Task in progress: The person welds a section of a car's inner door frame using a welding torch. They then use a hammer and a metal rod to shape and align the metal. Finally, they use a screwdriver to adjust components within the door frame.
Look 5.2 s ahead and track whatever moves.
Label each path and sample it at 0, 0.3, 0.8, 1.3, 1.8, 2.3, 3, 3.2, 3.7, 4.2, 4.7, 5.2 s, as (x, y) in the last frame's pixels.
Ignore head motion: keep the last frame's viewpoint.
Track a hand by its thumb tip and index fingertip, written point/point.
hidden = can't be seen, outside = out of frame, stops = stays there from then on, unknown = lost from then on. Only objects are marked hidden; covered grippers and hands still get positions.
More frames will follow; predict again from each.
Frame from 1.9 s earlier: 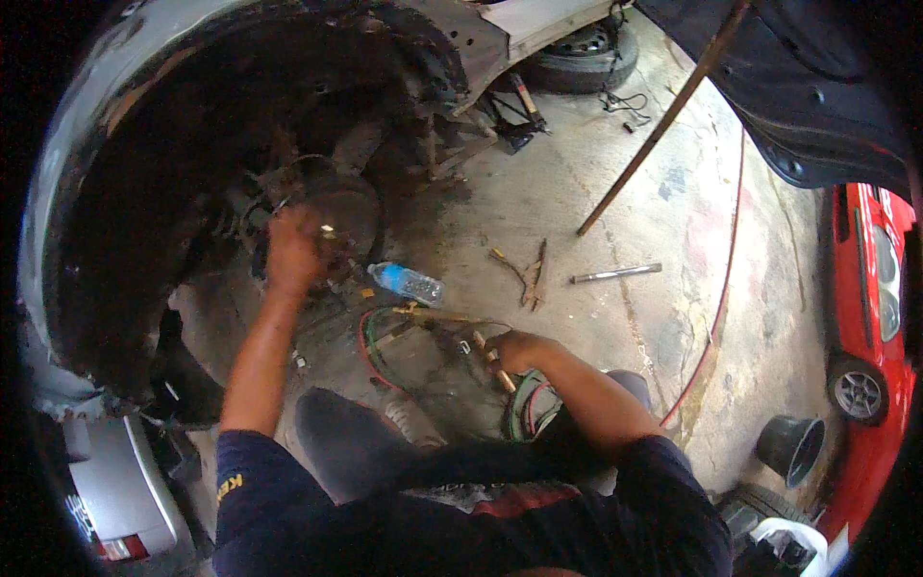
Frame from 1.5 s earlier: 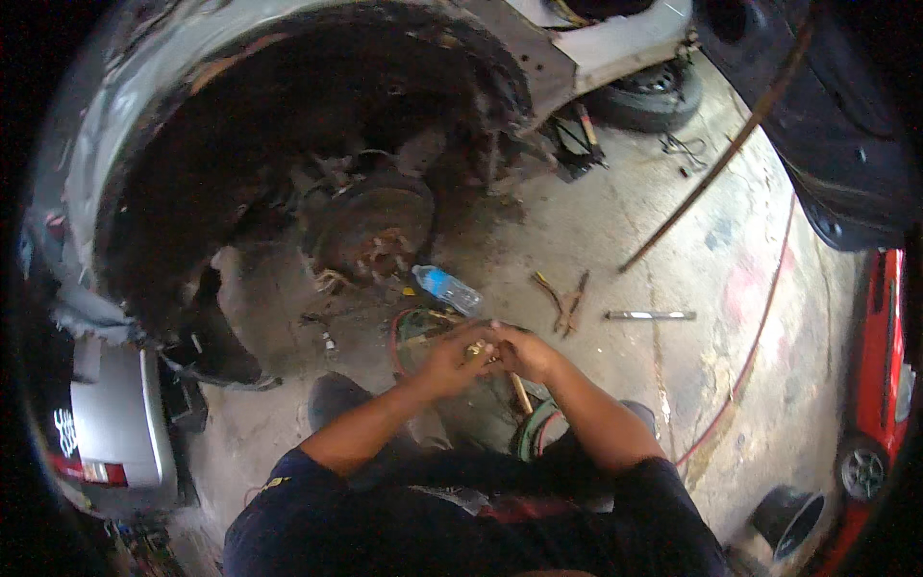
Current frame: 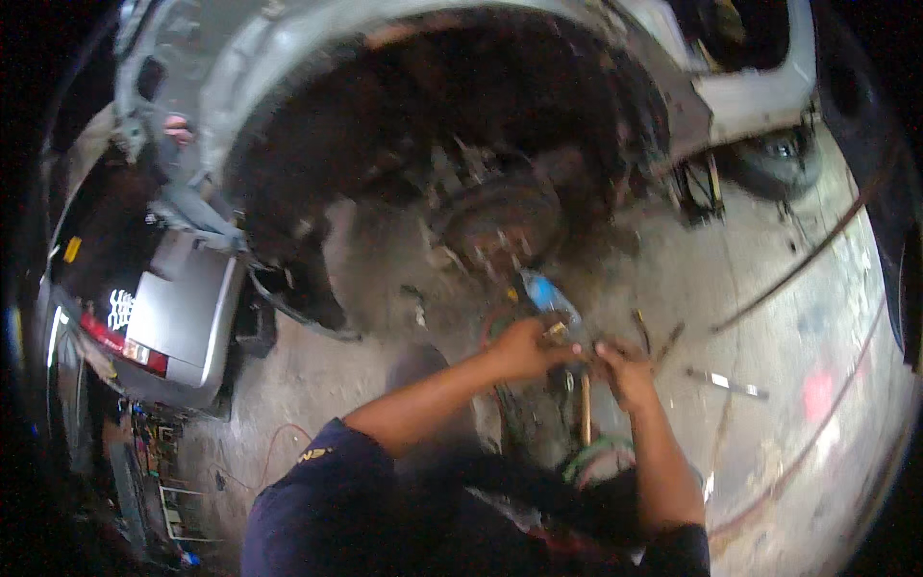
wooden-handled pick hammer: (586, 404) (586, 404) (591, 399) (605, 404) (624, 394) (593, 437) outside outside (224, 13) outside outside outside
bent welding wire and lighter bunch: (557, 330) (567, 372) (449, 322) (474, 327) (508, 320) (500, 401) (170, 272) (172, 271) (180, 266) (182, 252) stops
left hand: (574, 351)/(564, 325) (583, 390)/(582, 376) (463, 341)/(457, 322) (480, 346)/(476, 325) (507, 342)/(508, 315) (495, 413)/(508, 387) (166, 287)/(180, 258) (170, 284)/(182, 259) (174, 281)/(188, 259) (174, 269)/(190, 245) stops
right hand: (601, 345)/(597, 345) (587, 372)/(582, 377) (587, 421)/(599, 420) (614, 432)/(609, 424) (627, 421)/(635, 418) (596, 466)/(605, 462) (211, 36)/outside (228, 57)/outside (237, 67)/(260, 15) (255, 20)/outside (250, 3)/outside (251, 8)/outside

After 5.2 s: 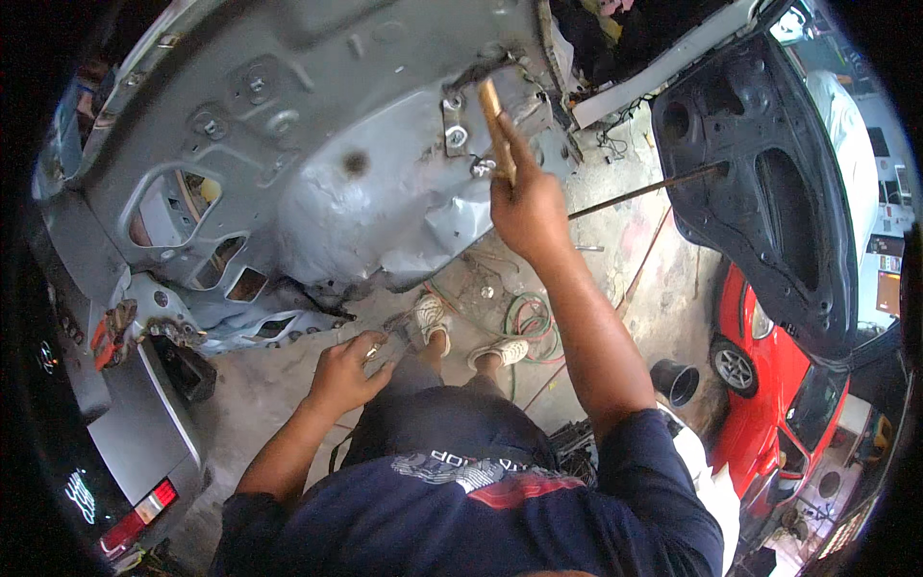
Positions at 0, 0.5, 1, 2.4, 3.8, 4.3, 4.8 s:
wooden-handled pick hammer: (495, 118) (513, 125) (592, 117) (681, 193) (568, 110) (653, 108) (631, 88)
bent welding wire and lighter bunch: (372, 352) (376, 352) (379, 358) (302, 273) (523, 140) (533, 169) (518, 274)
left hand: (389, 366)/(379, 340) (392, 369)/(382, 344) (393, 372)/(386, 345) (324, 279)/(322, 229) (524, 156)/(519, 98) (529, 186)/(528, 115) (516, 288)/(501, 211)
right hand: (504, 178)/(515, 113) (522, 180)/(540, 127) (594, 145)/(596, 115) (674, 225)/(678, 203) (588, 138)/(571, 110) (640, 127)/(634, 109) (628, 119)/(615, 90)

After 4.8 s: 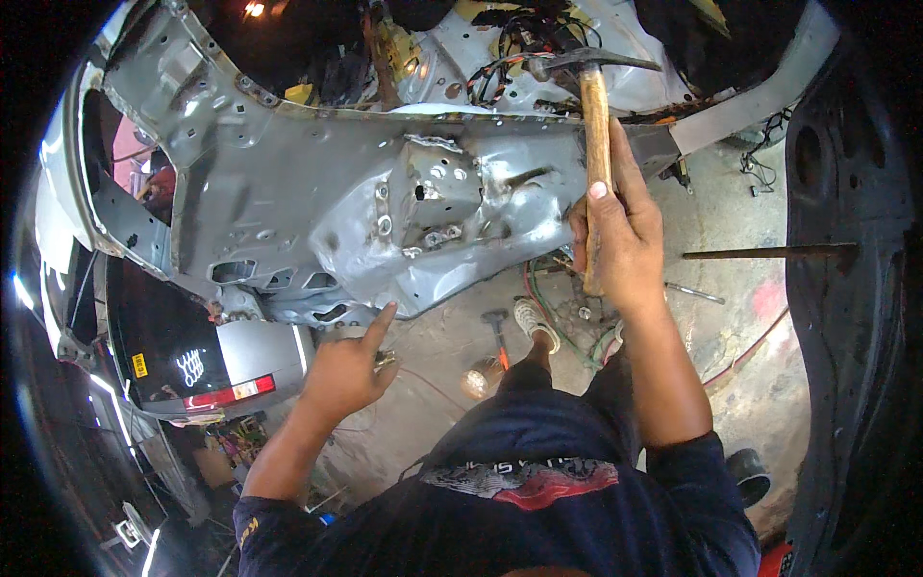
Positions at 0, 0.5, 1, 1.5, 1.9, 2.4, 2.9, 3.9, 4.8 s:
wooden-handled pick hammer: (596, 130) (574, 167) (499, 169) (496, 160) (520, 163) (529, 163) (607, 188) (550, 186) (520, 175)
bent welding wire and lighter bunch: (385, 358) (394, 370) (378, 386) (386, 390) (389, 391) (393, 390) (398, 383) (426, 379) (430, 378)
left hand: (391, 365)/(389, 303) (404, 376)/(396, 315) (388, 393)/(382, 350) (395, 397)/(390, 362) (399, 398)/(394, 364) (404, 396)/(400, 364) (407, 394)/(401, 360) (429, 390)/(423, 361) (431, 389)/(430, 358)
right hand: (567, 193)/(574, 136) (554, 221)/(567, 177) (482, 217)/(500, 218) (480, 221)/(501, 218) (492, 218)/(512, 215) (476, 231)/(498, 224) (593, 251)/(608, 224) (540, 238)/(543, 226) (490, 223)/(496, 232)

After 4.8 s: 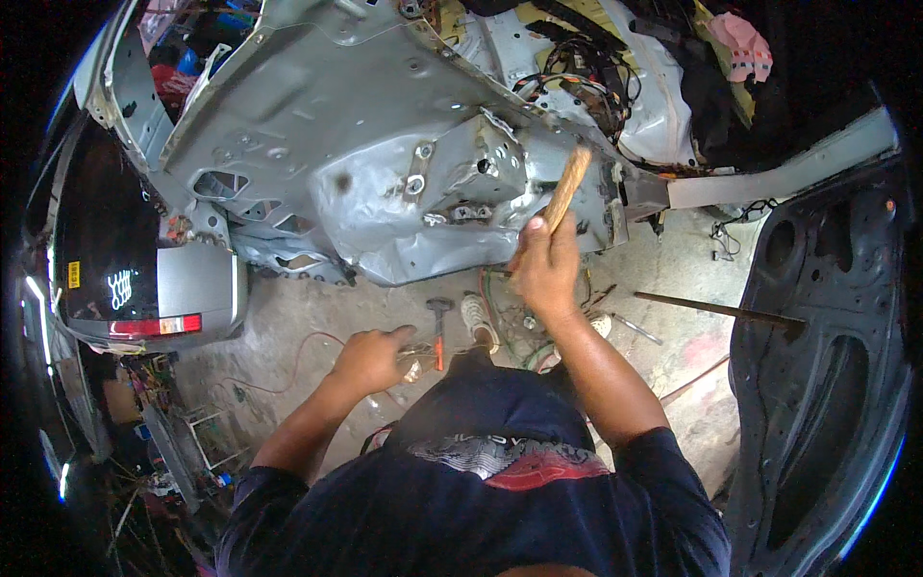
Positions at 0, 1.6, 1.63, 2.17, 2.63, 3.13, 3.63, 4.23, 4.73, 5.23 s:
wooden-handled pick hammer: (568, 185) (571, 229) (586, 253) (587, 234) (559, 198) (555, 206) (633, 262) (725, 343) (530, 374) (499, 428)
bent welding wire and lighter bunch: (408, 352) (397, 286) (393, 297) (439, 254) (446, 232) (451, 238) (430, 298) (419, 408) (426, 404) (484, 423)
left hand: (408, 363)/(411, 332) (394, 294)/(423, 248) (390, 302)/(416, 255) (434, 260)/(468, 207) (424, 238)/(479, 178) (430, 245)/(482, 179) (424, 306)/(441, 275) (422, 411)/(421, 405) (436, 408)/(432, 386) (494, 411)/(497, 419)
right hand: (529, 218)/(528, 227) (586, 283)/(580, 235) (598, 292)/(591, 246) (589, 282)/(593, 242) (557, 239)/(565, 203) (553, 238)/(552, 205) (611, 301)/(615, 270) (715, 383)/(710, 399) (503, 405)/(503, 404) (525, 399)/(528, 397)

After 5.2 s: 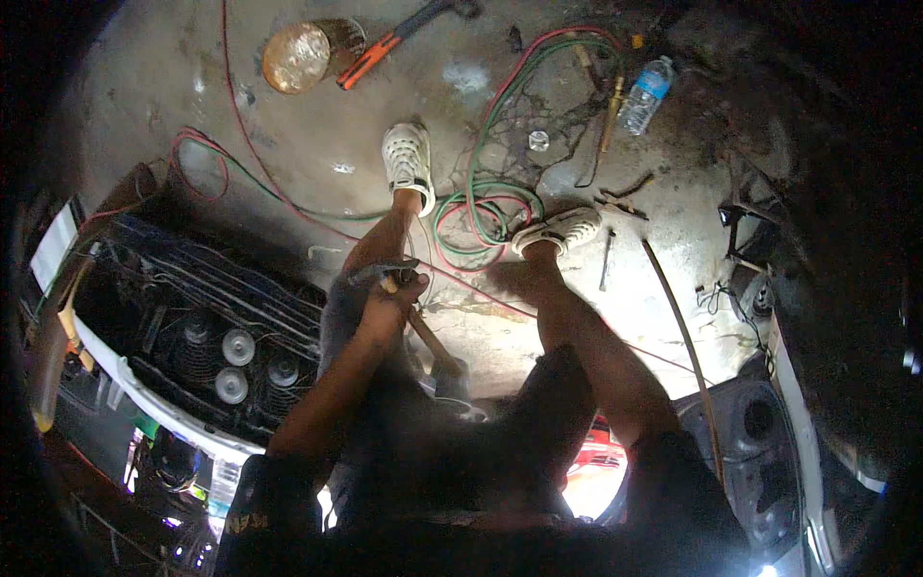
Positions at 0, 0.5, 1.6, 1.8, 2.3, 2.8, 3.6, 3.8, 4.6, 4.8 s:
wooden-handled pick hammer: (415, 317) (388, 321) outside outside outside hidden hidden hidden hidden hidden
small metal latch striker: (538, 140) (546, 137) outside outside outside hidden hidden hidden hidden hidden
bent welding wire and lighter bunch: (389, 284) hidden outside hidden hidden hidden hidden hidden hidden hidden
left hand: (425, 279)/(417, 288) (396, 294)/(395, 293) outside outside unknown
right hand: (487, 294)/(486, 283) (533, 141)/(558, 129) outside outside outside unknown

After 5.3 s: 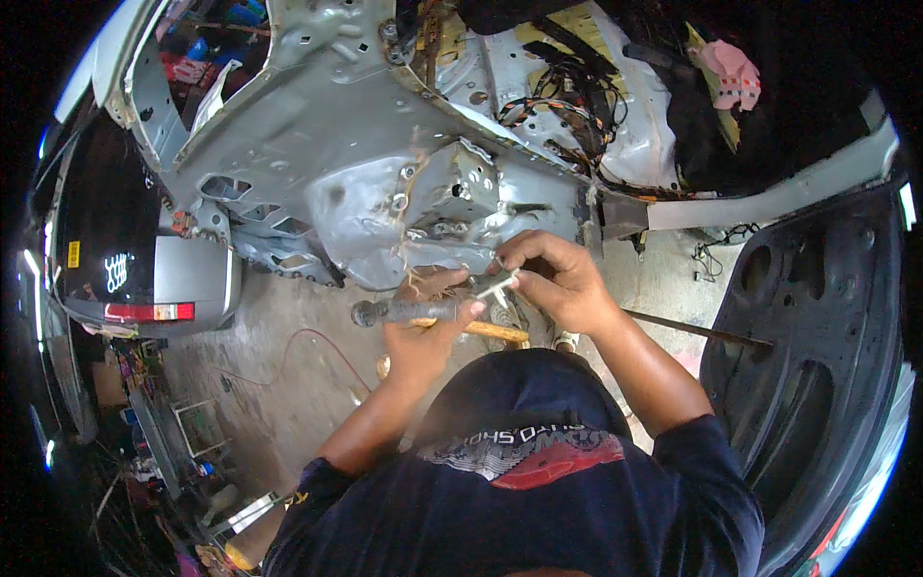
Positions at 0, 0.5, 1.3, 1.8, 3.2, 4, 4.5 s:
wooden-handled pick hammer: (450, 323) (420, 326) (403, 344) (408, 345) (405, 361) stops
small metal latch striker: (496, 286) (524, 241) (562, 226) (570, 227) (495, 170) (492, 169) (487, 166)
bent welding wire and lighter bunch: (408, 260) (345, 281) (347, 299) (351, 297) (355, 315) (351, 315) (352, 308)
left hand: (476, 303)/(456, 273) (427, 299)/(406, 274) (407, 318)/(392, 301) (408, 318)/(393, 301) (407, 335)/(394, 320) stops
right hand: (512, 278)/(510, 268) (530, 237)/(530, 226) (566, 197)/(536, 201) (574, 202)/(545, 204) (508, 179)/(505, 177) (501, 178)/(501, 180) (497, 179)/(503, 178)

